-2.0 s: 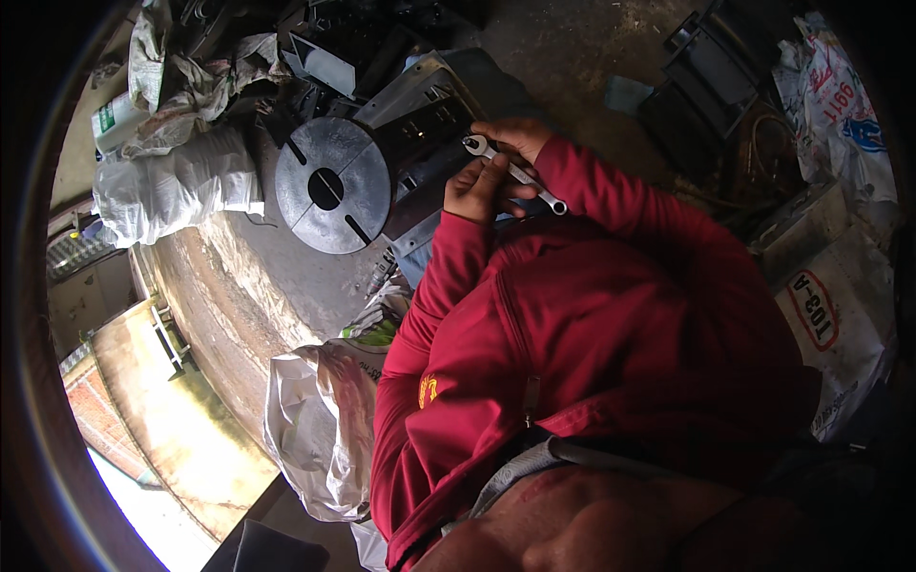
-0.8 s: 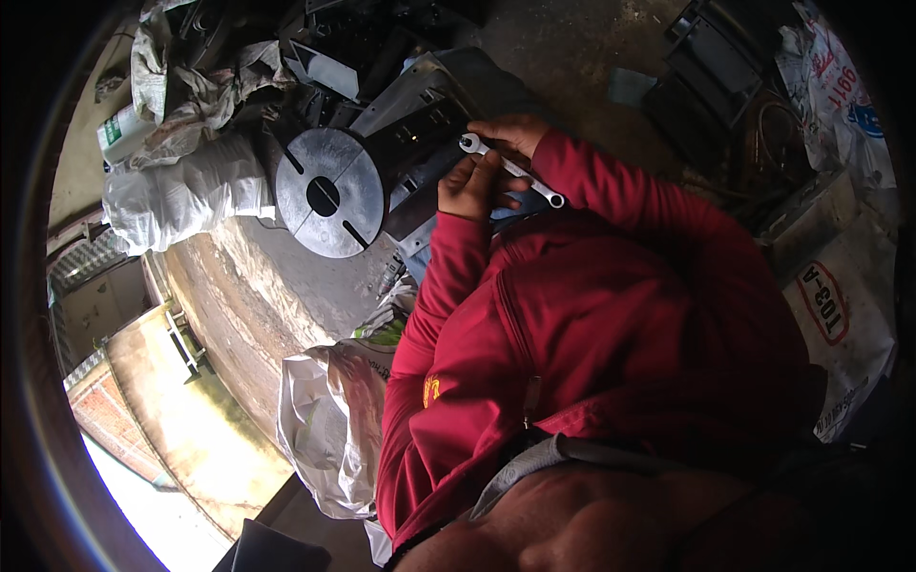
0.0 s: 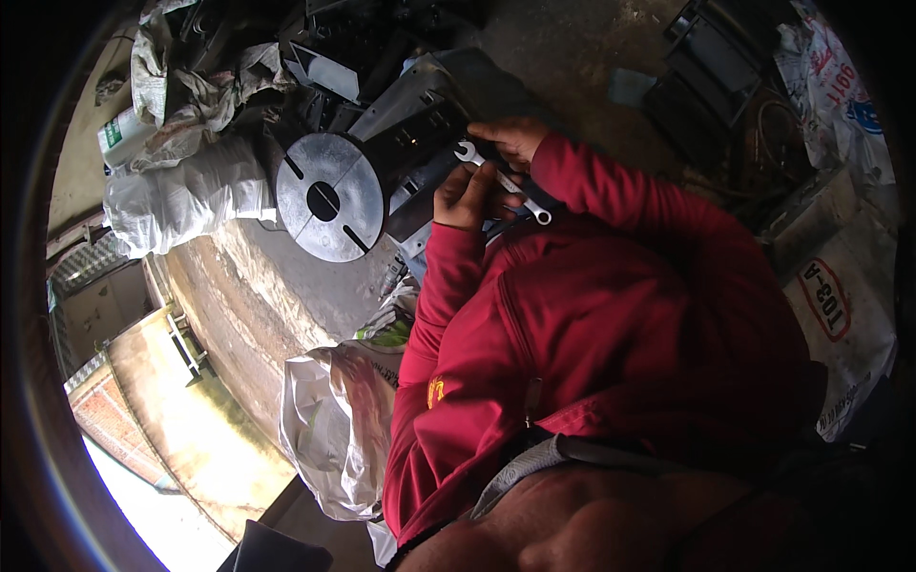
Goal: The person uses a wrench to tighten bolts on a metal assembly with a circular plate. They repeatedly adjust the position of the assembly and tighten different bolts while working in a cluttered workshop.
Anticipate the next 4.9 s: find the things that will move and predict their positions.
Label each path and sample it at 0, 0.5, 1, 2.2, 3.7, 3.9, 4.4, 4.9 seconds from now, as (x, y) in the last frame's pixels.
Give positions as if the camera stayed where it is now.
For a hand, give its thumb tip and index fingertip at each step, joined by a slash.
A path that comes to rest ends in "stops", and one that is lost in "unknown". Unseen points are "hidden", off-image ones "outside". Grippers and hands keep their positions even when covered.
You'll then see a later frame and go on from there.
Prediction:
silver combination wrench: (505, 182) (511, 171) (481, 202) (514, 171) (477, 220) (491, 202) (512, 179) (469, 206)
left hand: (483, 166)/(494, 176) (484, 155)/(504, 161) (472, 176)/(485, 185) (486, 156)/(502, 161) (475, 210)/(481, 210) (481, 181)/(491, 185) (493, 162)/(509, 171) (461, 174)/(477, 183)
right hand: (471, 124)/(493, 147) (472, 123)/(476, 147) (468, 125)/(481, 144) (475, 127)/(474, 152) (471, 128)/(492, 143) (472, 128)/(492, 143) (477, 130)/(485, 152) (473, 127)/(488, 144)

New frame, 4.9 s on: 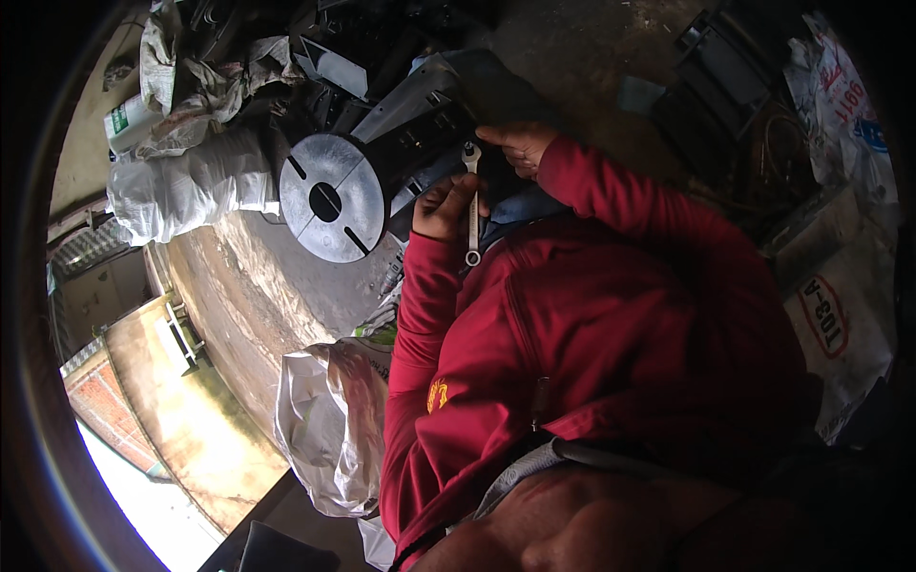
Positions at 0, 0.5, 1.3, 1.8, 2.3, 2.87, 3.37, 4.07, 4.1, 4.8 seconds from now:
silver combination wrench: (474, 207) (518, 187) (514, 180) (468, 209) (461, 217) (486, 214) (514, 185) (467, 196) (463, 195) (514, 172)
left hand: (468, 175)/(484, 185) (496, 169)/(508, 180) (495, 158)/(518, 163) (458, 182)/(477, 194) (450, 196)/(469, 207) (480, 195)/(493, 201) (505, 170)/(509, 169) (464, 175)/(479, 182) (464, 175)/(478, 183) (500, 157)/(515, 164)
right hand: (481, 128)/(496, 147) (483, 132)/(490, 153) (485, 128)/(524, 154) (492, 139)/(495, 143) (490, 149)/(431, 85) (486, 143)/(437, 86) (485, 136)/(440, 82) stops

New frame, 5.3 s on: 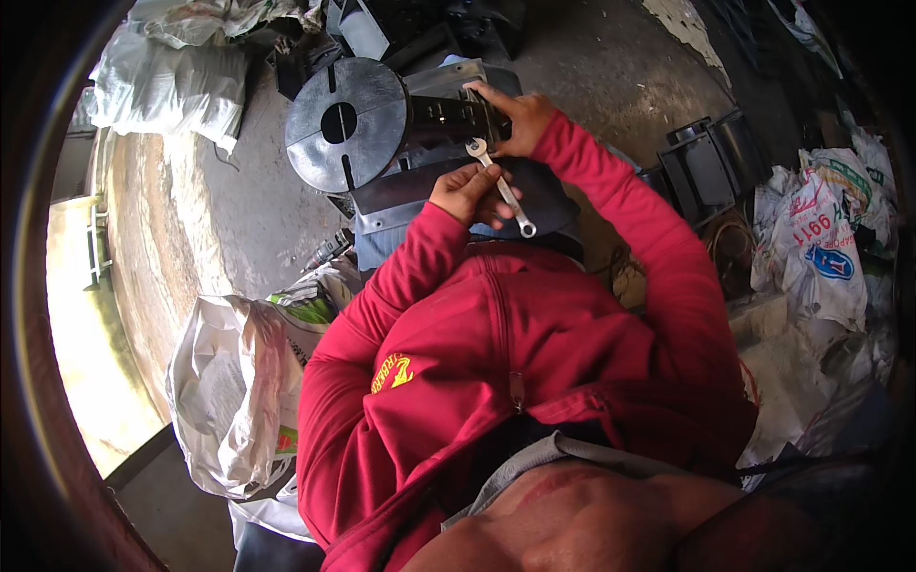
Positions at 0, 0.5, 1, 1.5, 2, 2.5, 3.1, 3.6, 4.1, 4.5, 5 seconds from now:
silver combination wrench: (502, 186) (480, 199) (452, 191) (383, 226) (418, 216) (426, 204) (407, 189) (400, 207) (391, 209) (391, 210) (401, 201)
left hand: (492, 165)/(503, 178) (481, 178)/(487, 188) (466, 170)/(472, 190) (408, 231)/(415, 225) (427, 238)/(423, 212) (424, 217)/(428, 198) (406, 176)/(387, 164) (395, 181)/(392, 176) (389, 178)/(385, 177) (386, 181)/(390, 171) (398, 182)/(394, 170)
right hand: (482, 148)/(470, 82) (484, 149)/(473, 82) (483, 151)/(472, 82) (546, 149)/(525, 153) (436, 179)/(408, 205) (445, 174)/(429, 205) (434, 158)/(438, 170) (424, 157)/(442, 179) (421, 158)/(440, 178) (422, 164)/(433, 185) (421, 172)/(417, 157)

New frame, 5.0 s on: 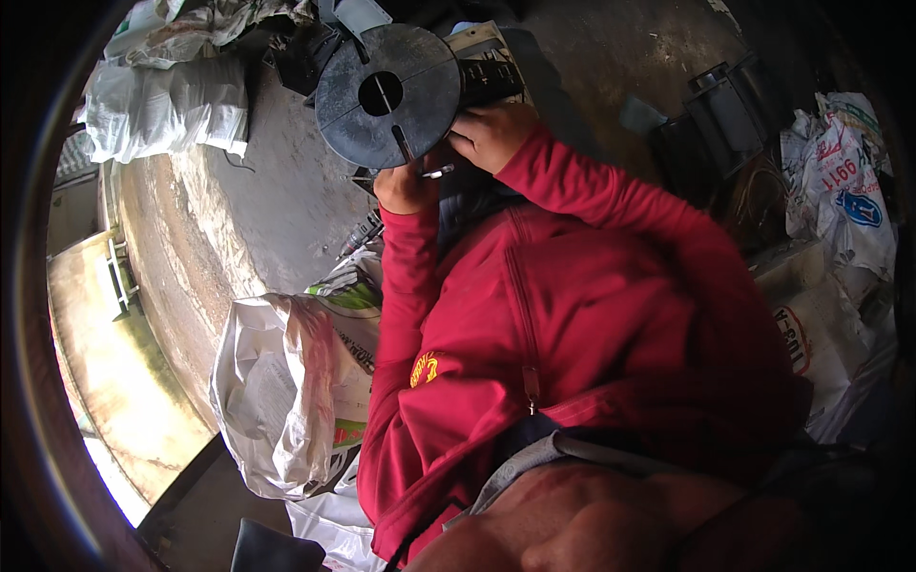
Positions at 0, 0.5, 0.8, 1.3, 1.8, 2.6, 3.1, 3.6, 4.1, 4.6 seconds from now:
black metal assembly with circular plate: (422, 100) (407, 126) (410, 123) (401, 107) (407, 107) (413, 103) (414, 106) (412, 107) (419, 101) (412, 95)
silver combination wrench: (435, 172) (473, 202) (480, 188) (473, 200) stops
dark L-shaped socket wrench: hidden hidden hidden (410, 174) (419, 157) (427, 156) (411, 174) (353, 140) (362, 125) (361, 121)
left hand: (428, 154)/(422, 142) (471, 207)/(468, 194) (500, 214)/(495, 205) (413, 206)/(398, 181) (423, 190)/(412, 159) (428, 185)/(417, 154) (414, 193)/(400, 169) (396, 165)/(351, 114) (408, 159)/(367, 104) (409, 154)/(370, 99)
right hand: (452, 140)/(445, 125) (439, 132)/(446, 123) (442, 130)/(448, 118) (441, 128)/(447, 120) (442, 130)/(447, 121) (446, 133)/(448, 119) (441, 131)/(448, 121) (439, 130)/(442, 121) (450, 126)/(451, 112) (448, 120)/(450, 108)

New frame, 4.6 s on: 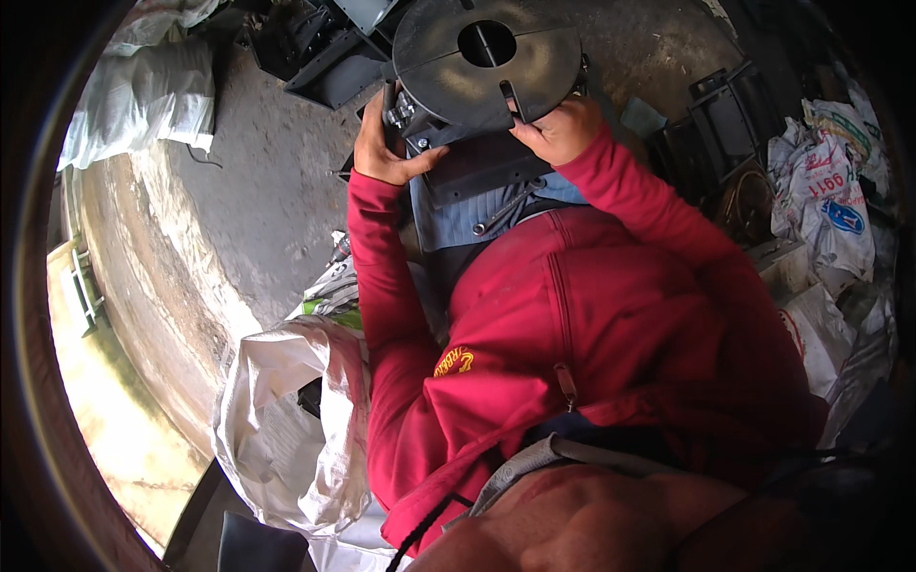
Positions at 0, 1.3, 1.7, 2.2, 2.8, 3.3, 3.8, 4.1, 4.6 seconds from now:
black metal assembly with circular plate: (484, 90) (491, 89) (485, 93) (474, 92) (465, 90) (458, 92) stops
dark L-shaped socket wrench: (388, 110) (394, 111) (384, 118) (475, 156) (485, 147) (466, 157) (463, 143) (469, 141) (458, 136)
left hand: (445, 154)/(400, 85) (446, 151)/(396, 87) (433, 154)/(376, 101) (469, 189)/(466, 142) (470, 178)/(472, 133) (464, 182)/(468, 137) (455, 176)/(458, 132) (459, 173)/(462, 125) (452, 174)/(449, 131)
right hand: (506, 122)/(510, 108) (516, 119)/(512, 105) (507, 118)/(507, 110) (500, 126)/(503, 114) (492, 126)/(499, 118) (487, 127)/(494, 121) (486, 126)/(492, 120) (484, 125)/(491, 120) (487, 133)/(490, 117)

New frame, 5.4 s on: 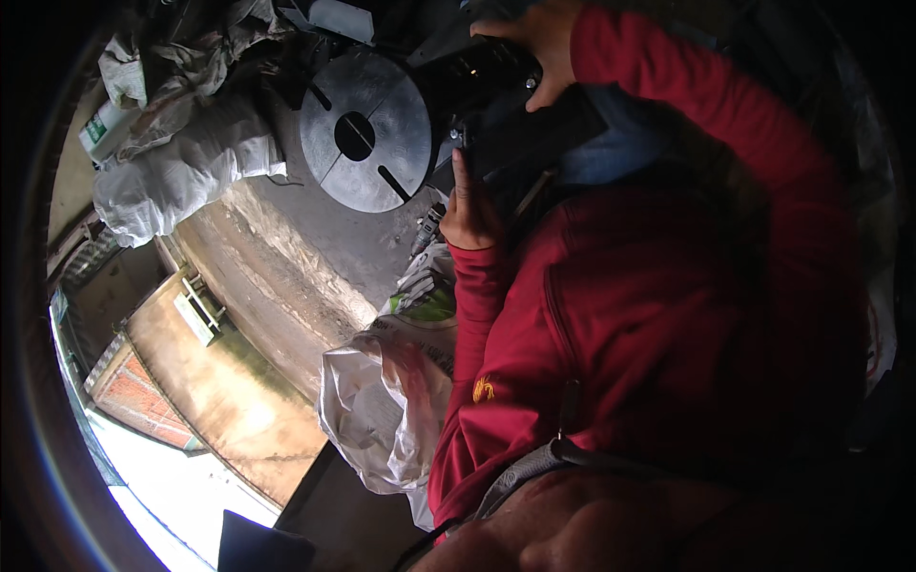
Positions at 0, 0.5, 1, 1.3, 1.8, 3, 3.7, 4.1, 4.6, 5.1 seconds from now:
dark L-shaped socket wrench: (461, 149) (456, 161) (430, 195) (432, 193) (457, 157) (456, 192) (487, 187) (435, 144) (459, 169) (444, 148)
left hand: (469, 195)/(446, 165) (459, 199)/(438, 165) (454, 206)/(424, 179) (452, 210)/(419, 183) (464, 192)/(444, 159) (456, 214)/(436, 190) (461, 200)/(459, 170) (438, 182)/(430, 151) (448, 199)/(450, 166) (442, 191)/(436, 163)

